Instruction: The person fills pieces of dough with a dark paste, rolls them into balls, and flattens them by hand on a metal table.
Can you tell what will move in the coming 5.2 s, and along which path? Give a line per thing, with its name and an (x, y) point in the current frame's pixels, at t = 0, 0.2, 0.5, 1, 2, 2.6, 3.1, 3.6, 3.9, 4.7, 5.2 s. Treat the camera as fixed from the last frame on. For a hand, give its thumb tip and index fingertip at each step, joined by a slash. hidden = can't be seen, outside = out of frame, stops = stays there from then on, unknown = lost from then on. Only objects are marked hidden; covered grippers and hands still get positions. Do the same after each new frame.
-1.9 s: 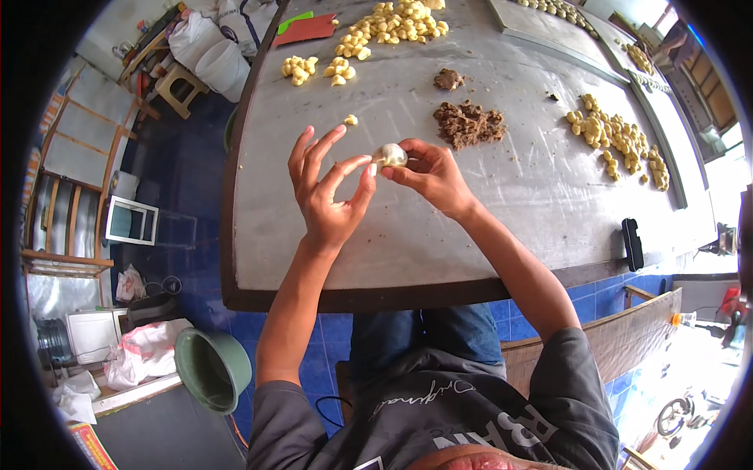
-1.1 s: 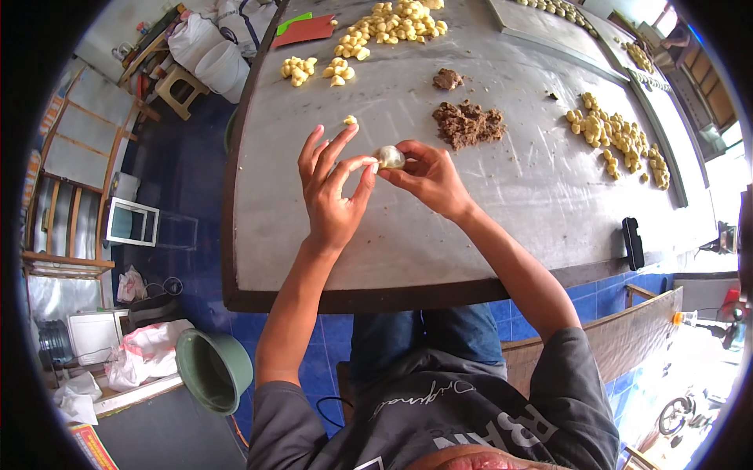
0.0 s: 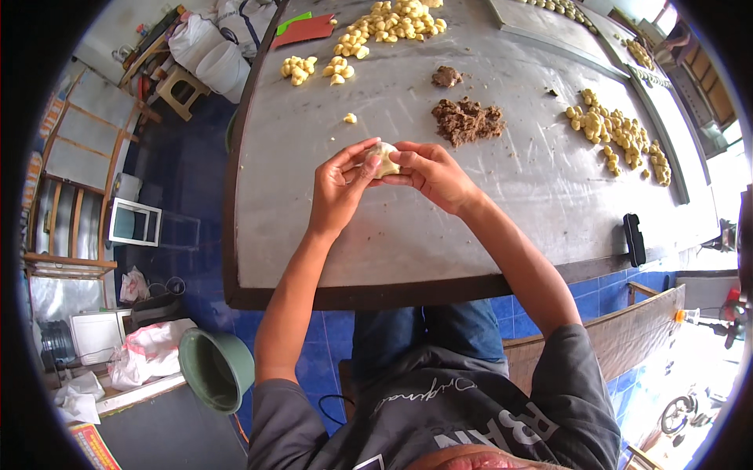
filled dough ball: (384, 160) (379, 158) (386, 161) (385, 165) (399, 150) (398, 175) (397, 185) (396, 187) (397, 188) (393, 190) (392, 193)
left hand: (375, 155)/(376, 140) (370, 154)/(373, 143) (378, 165)/(383, 148) (387, 177)/(386, 149) (393, 171)/(359, 121) (394, 180)/(394, 151) (397, 187)/(388, 152) (398, 189)/(389, 146) (394, 186)/(389, 144) (402, 200)/(390, 146) (402, 206)/(393, 149)
right hand: (395, 152)/(380, 150) (389, 169)/(378, 151) (385, 173)/(384, 147) (397, 150)/(387, 141) (391, 160)/(391, 138) (385, 196)/(378, 152) (381, 211)/(370, 156) (382, 209)/(375, 173) (381, 211)/(375, 179) (380, 207)/(374, 177) (378, 213)/(374, 195)

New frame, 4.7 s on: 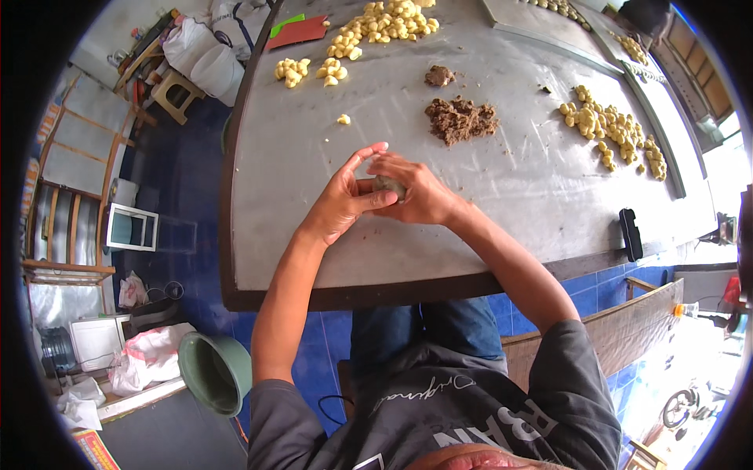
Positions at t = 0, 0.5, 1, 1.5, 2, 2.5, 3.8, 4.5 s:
filled dough ball: (387, 189) (386, 193) (403, 173) (522, 76) (527, 72) stops
pale yellow dough piece: (331, 81) (331, 81) (331, 81) (331, 81) (331, 81) (331, 81) (391, 163) (386, 157)
left hand: (397, 199)/(384, 146) (397, 205)/(387, 148) (386, 181)/(378, 141) (369, 174)/(366, 163) (351, 154)/(346, 137) (325, 139)/(317, 125) (441, 122)/(421, 71) (420, 111)/(395, 63)
right hand: (375, 207)/(368, 177) (373, 213)/(369, 194) (386, 182)/(385, 158) (506, 72)/(523, 60) (539, 181)/(567, 149) (541, 211)/(556, 190) (565, 218)/(583, 206) (571, 218)/(591, 208)

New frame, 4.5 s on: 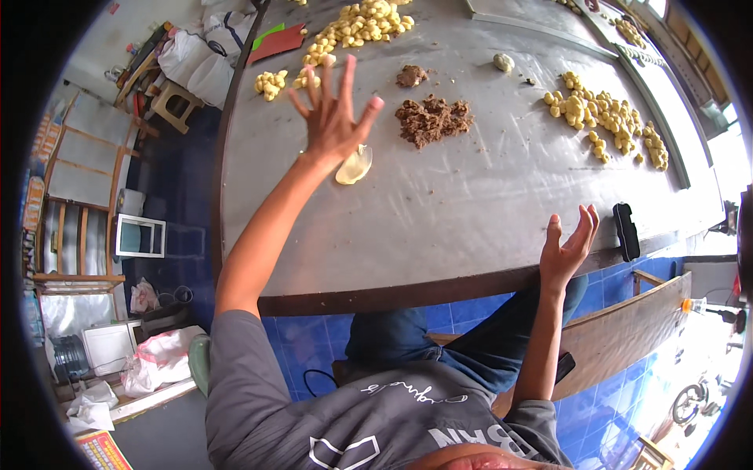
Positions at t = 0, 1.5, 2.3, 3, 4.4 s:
left hand: (385, 115)/(358, 69) (390, 129)/(368, 83) (381, 114)/(358, 72) (385, 115)/(361, 74) unknown

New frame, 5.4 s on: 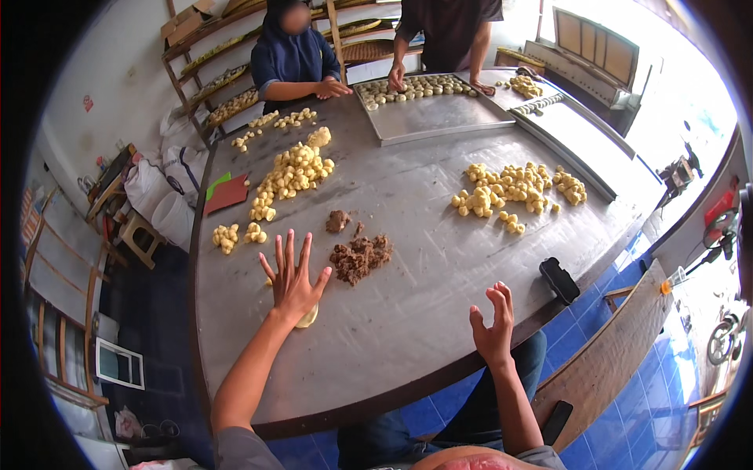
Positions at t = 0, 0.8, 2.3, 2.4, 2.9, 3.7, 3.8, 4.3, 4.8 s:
left hand: (328, 271)/(308, 236) (322, 284)/(297, 250) unknown

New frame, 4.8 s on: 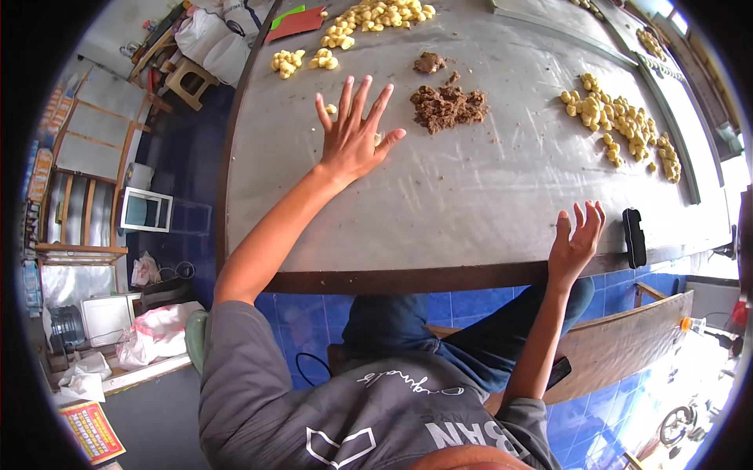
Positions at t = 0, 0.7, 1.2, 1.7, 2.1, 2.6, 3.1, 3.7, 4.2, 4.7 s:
pale yellow dough piece: (375, 142) (366, 156) (366, 155) (365, 154) (363, 156) (363, 156) (365, 156) (368, 156) (368, 154) (360, 151)
left hand: (400, 129)/(389, 84) (407, 109)/(406, 71) (410, 102)/(405, 62) (404, 98)/(399, 60) (410, 99)/(408, 61) (411, 105)/(405, 66) (415, 134)/(404, 87) (396, 125)/(379, 77) (388, 124)/(371, 79) (402, 105)/(440, 88)

